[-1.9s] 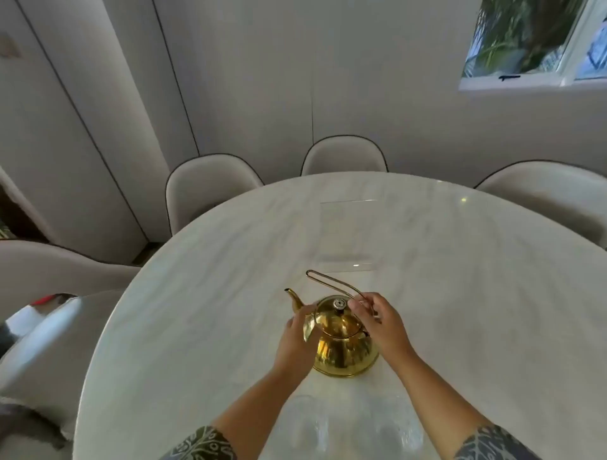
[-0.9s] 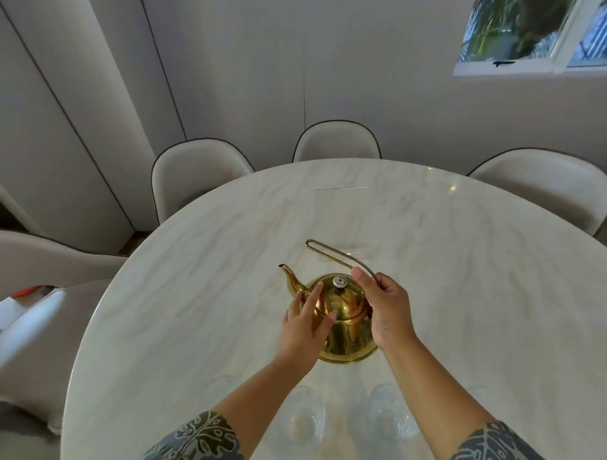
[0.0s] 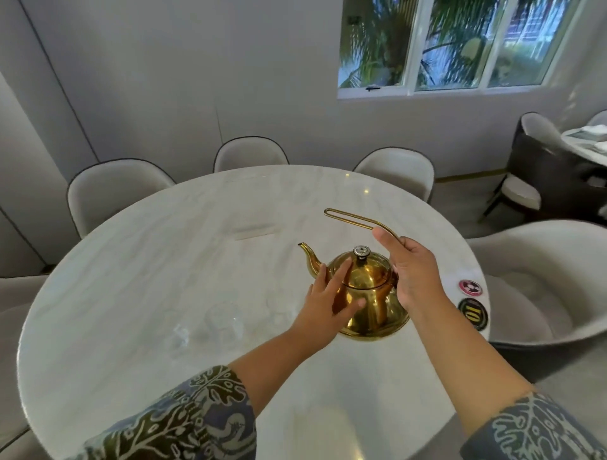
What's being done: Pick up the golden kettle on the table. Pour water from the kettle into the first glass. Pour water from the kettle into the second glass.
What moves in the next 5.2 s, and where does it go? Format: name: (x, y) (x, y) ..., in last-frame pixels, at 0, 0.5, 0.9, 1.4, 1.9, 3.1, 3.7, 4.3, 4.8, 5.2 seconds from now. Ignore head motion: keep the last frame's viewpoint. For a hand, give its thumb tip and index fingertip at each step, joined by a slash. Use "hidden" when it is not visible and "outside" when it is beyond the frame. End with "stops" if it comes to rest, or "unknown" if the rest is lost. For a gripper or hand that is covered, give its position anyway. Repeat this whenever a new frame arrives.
golden kettle: (367, 295) (416, 323) (407, 317) (398, 310) (399, 305) (397, 299) (398, 298) (399, 302) (406, 316) (410, 334)
left hand: (367, 298)/(352, 256) (414, 331)/(396, 285) (407, 322)/(388, 287) (398, 314)/(380, 284) (404, 306)/(385, 277) (391, 304)/(375, 277) (393, 301)/(377, 275) (391, 305)/(376, 279) (403, 320)/(388, 286) (407, 341)/(394, 296)
right hand: (375, 227)/(400, 256) (413, 256)/(438, 282) (394, 252)/(420, 275) (373, 247)/(402, 265) (368, 244)/(399, 259) (358, 238)/(389, 251) (357, 238)/(388, 250) (356, 240)/(387, 252) (386, 250)/(416, 271) (412, 273)/(435, 299)

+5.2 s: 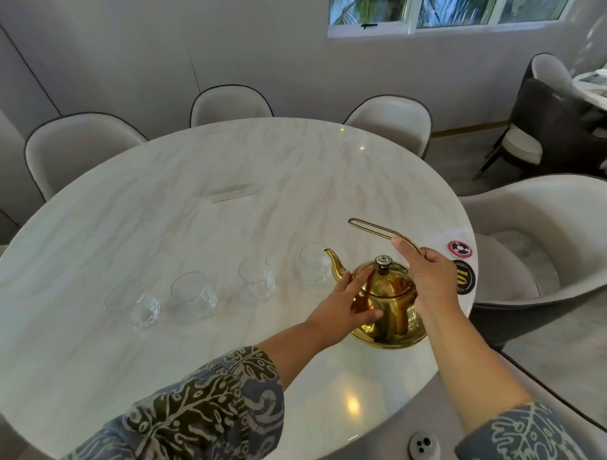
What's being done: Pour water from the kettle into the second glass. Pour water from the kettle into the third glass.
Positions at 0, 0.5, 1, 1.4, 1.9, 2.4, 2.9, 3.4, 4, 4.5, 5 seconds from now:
golden kettle: (387, 304) (360, 313) (308, 306) (294, 301) (292, 295) (291, 291) (292, 288) (293, 286) (294, 281) (294, 283) (295, 296)
left hand: (384, 311)/(373, 263) (356, 318)/(341, 266) (303, 310)/(296, 263) (290, 304)/(283, 260) (284, 297)/(281, 258) (282, 292)/(279, 256) (282, 286)/(278, 252) (283, 282)/(277, 250) (283, 277)/(276, 246) (284, 281)/(278, 248) (290, 300)/(285, 258)
right hand: (393, 237)/(416, 267) (356, 232)/(390, 264) (291, 221)/(320, 254) (264, 218)/(299, 244) (255, 214)/(289, 236) (248, 212)/(284, 228) (247, 209)/(282, 225) (246, 208)/(277, 223) (243, 205)/(276, 220) (246, 204)/(278, 220) (264, 214)/(295, 240)

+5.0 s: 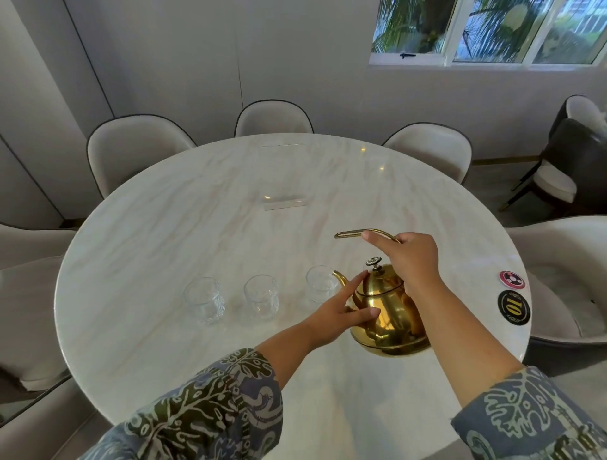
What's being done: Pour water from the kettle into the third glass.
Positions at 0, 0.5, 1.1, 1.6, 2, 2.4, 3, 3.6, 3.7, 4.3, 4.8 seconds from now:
golden kettle: (388, 309) (392, 331) (375, 348) (327, 338) (314, 329) (309, 320) (316, 313) (315, 307) (315, 307) (315, 303) (316, 302)
left hand: (382, 312)/(369, 272) (384, 333)/(378, 286) (365, 351)/(351, 295) (317, 341)/(311, 292) (310, 329)/(300, 284) (303, 321)/(294, 280) (306, 315)/(297, 279) (304, 306)/(294, 273) (303, 306)/(293, 272) (302, 300)/(290, 269) (303, 299)/(290, 269)
right hand: (364, 229)/(396, 257) (398, 257)/(418, 294) (372, 266)/(398, 304) (314, 250)/(341, 288) (288, 242)/(323, 272) (275, 237)/(312, 261) (274, 234)/(312, 252) (268, 228)/(305, 245) (267, 228)/(304, 244) (262, 228)/(297, 241) (260, 229)/(298, 237)

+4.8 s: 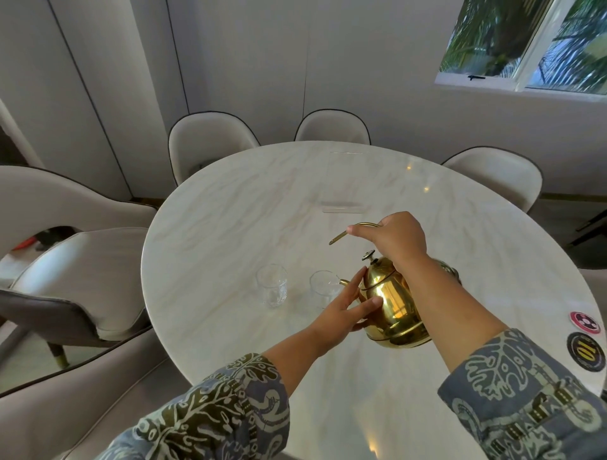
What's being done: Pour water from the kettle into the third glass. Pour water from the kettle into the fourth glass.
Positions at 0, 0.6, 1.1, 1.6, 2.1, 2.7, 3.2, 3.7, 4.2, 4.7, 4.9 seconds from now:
golden kettle: (395, 301) (394, 303) (394, 312) (391, 328) (364, 318) (322, 303) (316, 291) (318, 286) (320, 283) (323, 281) (324, 279)
left hand: (383, 296)/(368, 267) (382, 299)/(367, 268) (385, 313)/(372, 275) (383, 329)/(379, 283) (356, 319)/(350, 273) (314, 302)/(306, 264) (305, 288)/(298, 257) (306, 281)/(298, 252) (308, 279)/(300, 252) stops
right hand: (348, 226)/(386, 238) (350, 225)/(382, 243) (366, 230)/(402, 255) (395, 252)/(418, 290) (357, 236)/(386, 273) (299, 220)/(332, 248) (282, 213)/(316, 231) (280, 211)/(314, 225) (278, 213)/(311, 224) (277, 211)/(309, 223) (273, 212)/(305, 218)

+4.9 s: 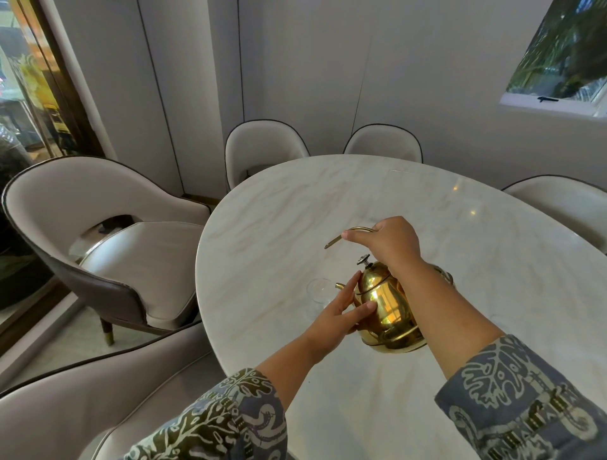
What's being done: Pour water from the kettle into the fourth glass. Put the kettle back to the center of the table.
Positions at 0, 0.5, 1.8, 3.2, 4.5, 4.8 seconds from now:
golden kettle: (389, 306) (392, 303) (394, 299) (408, 327) (431, 248) (414, 257)
left hand: (376, 301)/(362, 271) (377, 300)/(361, 270) (378, 296)/(360, 267) (396, 325)/(385, 277) (423, 250)/(412, 224) (407, 261)/(397, 235)
right hand: (341, 229)/(375, 240) (339, 229)/(376, 239) (333, 225)/(374, 225) (410, 245)/(439, 280) (442, 208)/(462, 230) (423, 224)/(444, 241)

